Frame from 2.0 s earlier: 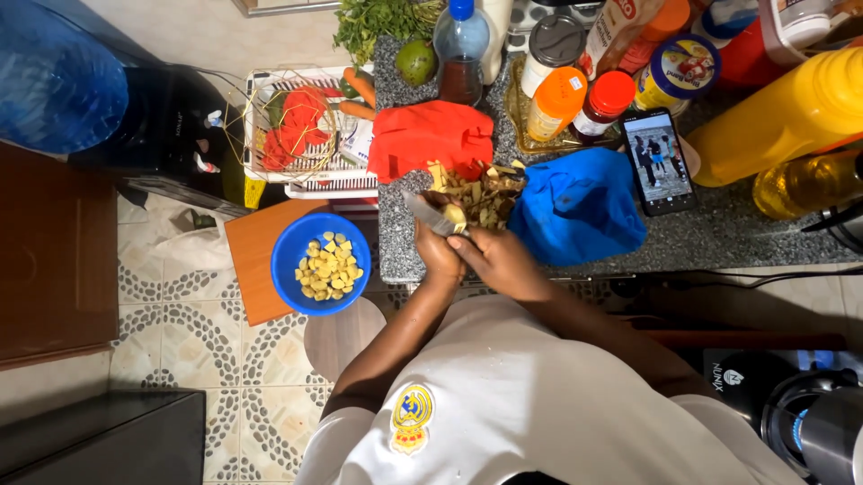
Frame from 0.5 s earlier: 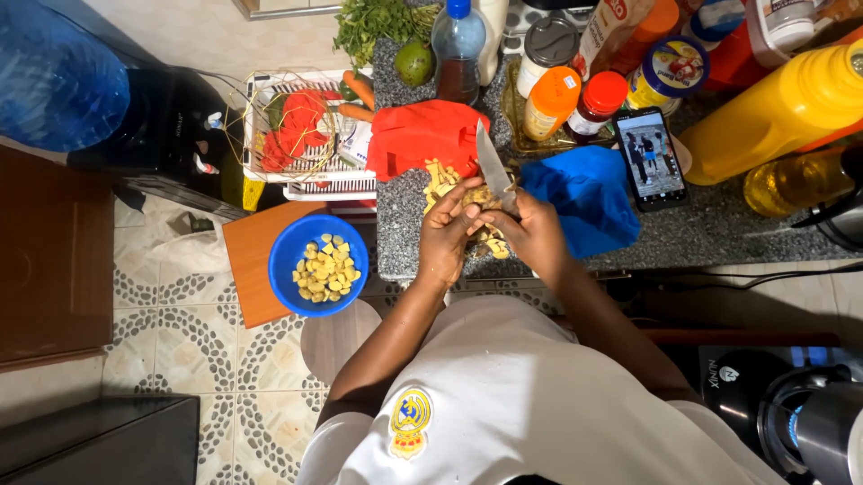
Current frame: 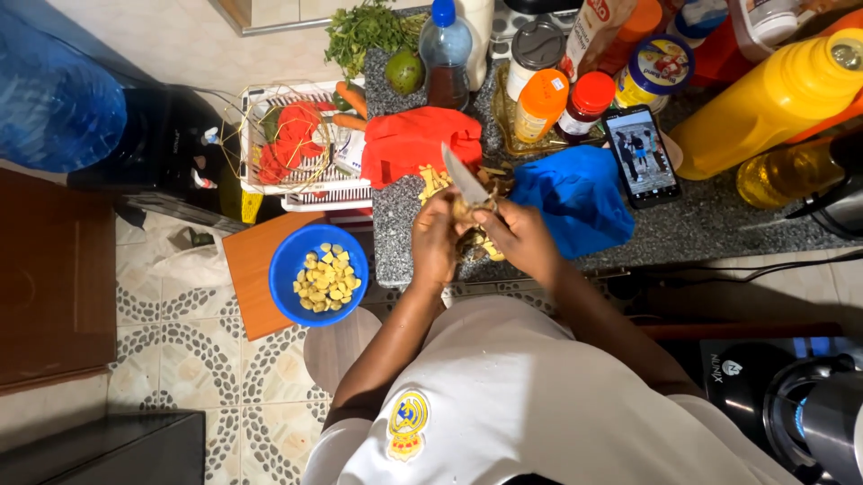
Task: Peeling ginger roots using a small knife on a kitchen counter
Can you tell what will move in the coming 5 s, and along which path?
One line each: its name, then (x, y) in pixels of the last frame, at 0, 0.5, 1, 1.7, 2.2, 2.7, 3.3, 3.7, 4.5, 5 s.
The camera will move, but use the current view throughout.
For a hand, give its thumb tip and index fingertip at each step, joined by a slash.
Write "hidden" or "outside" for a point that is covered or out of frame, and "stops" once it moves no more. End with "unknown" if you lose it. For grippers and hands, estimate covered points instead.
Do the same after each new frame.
small kitchen knife: (477, 197) (463, 209) (451, 210) (442, 214) (472, 204) (466, 199) (465, 200) (459, 207) (443, 220) (429, 224)
piece of ginger root: (461, 209) (447, 221) (448, 222) (446, 223) (434, 205) (443, 214) (445, 216) (439, 219) (431, 227) (441, 219)
left hand: (445, 200)/(455, 189) (422, 200)/(439, 196) (425, 203)/(444, 203) (417, 201)/(441, 193) (401, 184)/(440, 187) (431, 181)/(450, 194) (437, 188)/(448, 190) (428, 188)/(444, 181) (415, 204)/(432, 202) (411, 205)/(434, 203)
right hand: (476, 209)/(488, 233) (441, 227)/(461, 234) (436, 218)/(459, 238) (450, 214)/(469, 253) (485, 179)/(489, 245) (448, 228)/(458, 212) (442, 228)/(453, 198) (441, 227)/(444, 215) (439, 237)/(463, 237) (441, 241)/(457, 239)

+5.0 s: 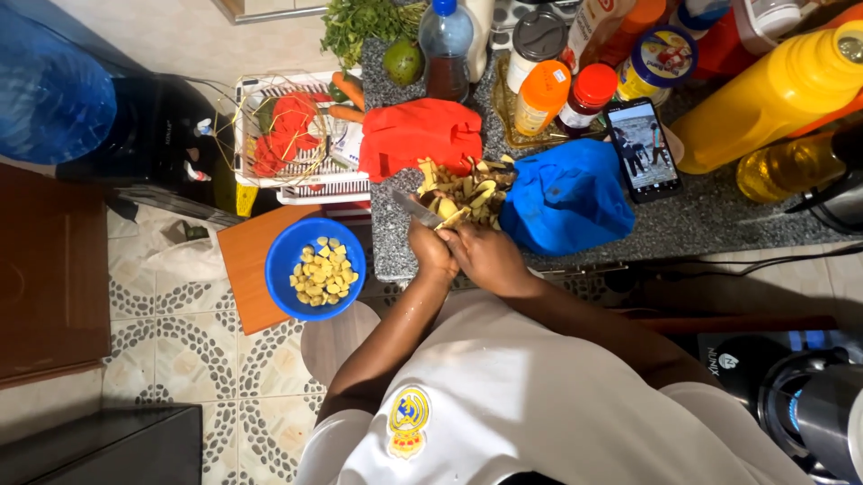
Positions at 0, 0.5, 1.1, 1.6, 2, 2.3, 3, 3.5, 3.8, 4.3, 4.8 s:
small kitchen knife: (431, 221) (479, 194) (476, 196) (472, 198) (441, 231) (486, 198) (481, 205) (480, 202) (472, 203) (462, 207) (464, 206)
piece of ginger root: (444, 216) (440, 212) (454, 211) (455, 214) (453, 210) (453, 201) (465, 211) (467, 214) (462, 212) (451, 221) (450, 223)
left hand: (413, 201)/(436, 200) (425, 184)/(448, 195) (450, 186)/(462, 192) (453, 185)/(466, 190) (443, 190)/(458, 192) (431, 183)/(457, 179) (460, 193)/(461, 198) (462, 195)/(464, 201) (454, 195)/(454, 200) (447, 193)/(451, 196) (444, 196)/(457, 198)
right hand: (443, 238)/(459, 236) (484, 190)/(481, 231) (459, 224)/(470, 201) (459, 223)/(466, 210) (451, 241)/(472, 244) (494, 194)/(493, 256) (464, 225)/(473, 212) (459, 228)/(468, 216) (463, 222)/(483, 218) (462, 218)/(487, 234) (448, 227)/(470, 236)

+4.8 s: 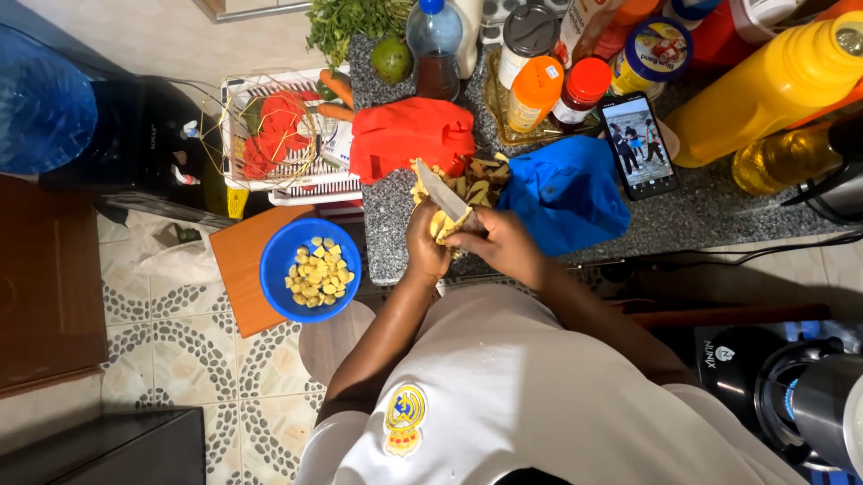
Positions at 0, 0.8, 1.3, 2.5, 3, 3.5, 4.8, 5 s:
small kitchen knife: (456, 209) (435, 221) (466, 199) (436, 217) (459, 207) (455, 220) (502, 224) (500, 231)
piece of ginger root: (442, 225) (434, 228) (444, 219) (436, 214) (419, 206) (420, 210) (465, 203) (466, 210)
left hand: (435, 198)/(448, 200) (415, 207)/(432, 206) (437, 190)/(452, 195) (423, 189)/(442, 190) (389, 189)/(414, 191) (386, 188)/(409, 193) (439, 181)/(456, 188) (435, 186)/(463, 194)
right hand: (441, 231)/(463, 240) (435, 242)/(454, 237) (454, 212)/(459, 226) (441, 228)/(451, 242) (466, 219)/(466, 237) (469, 247)/(473, 237) (521, 256)/(517, 241) (518, 259)/(518, 242)

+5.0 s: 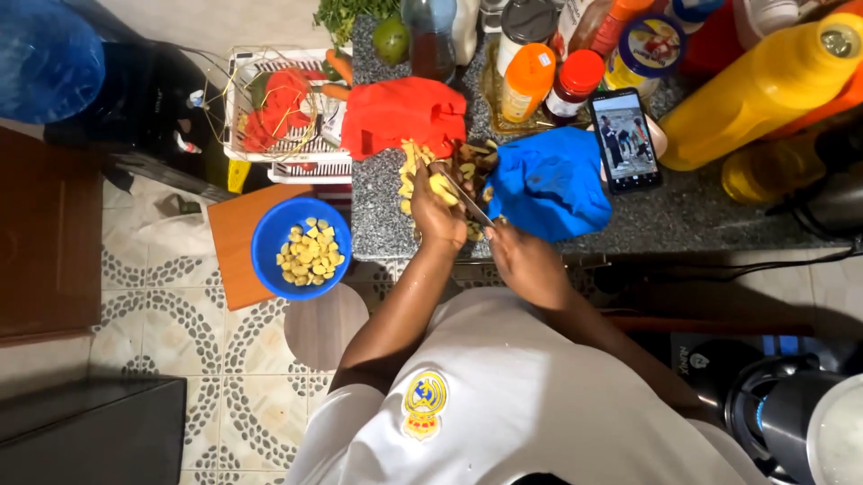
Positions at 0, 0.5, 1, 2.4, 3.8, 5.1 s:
small kitchen knife: (476, 213) (476, 215) (456, 210) (437, 183) (440, 171) (441, 172)
piece of ginger root: (442, 189) (444, 191) (428, 182) (413, 182) (422, 165) (396, 166)
left hand: (414, 162)/(441, 172) (418, 163)/(446, 174) (398, 160)/(429, 168) (399, 153)/(414, 164) (394, 133)/(429, 145) (354, 141)/(397, 137)
right hand: (490, 241)/(492, 226) (488, 243)/(491, 226) (467, 236)/(472, 220) (436, 209)/(441, 214) (442, 177)/(443, 204) (435, 186)/(454, 207)

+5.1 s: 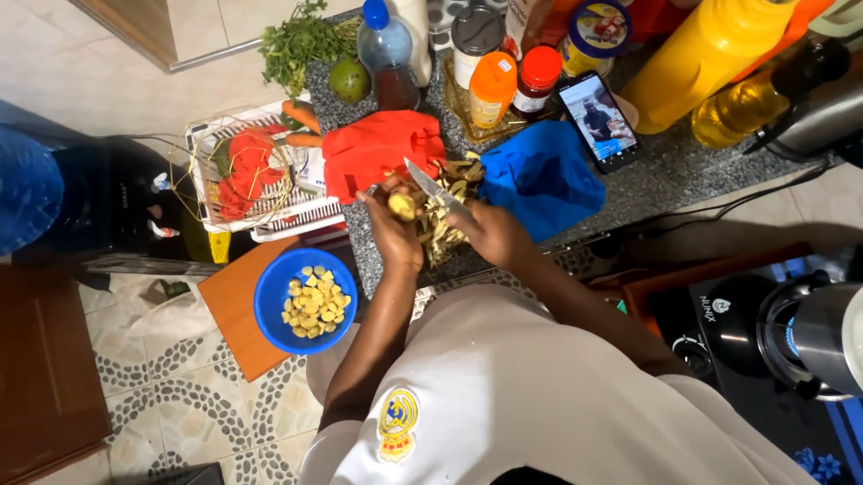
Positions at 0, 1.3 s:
piece of ginger root: (402, 206) (429, 218)
left hand: (356, 195)/(395, 178) (415, 189)/(429, 184)
right hand: (446, 216)/(468, 230) (435, 238)/(460, 207)

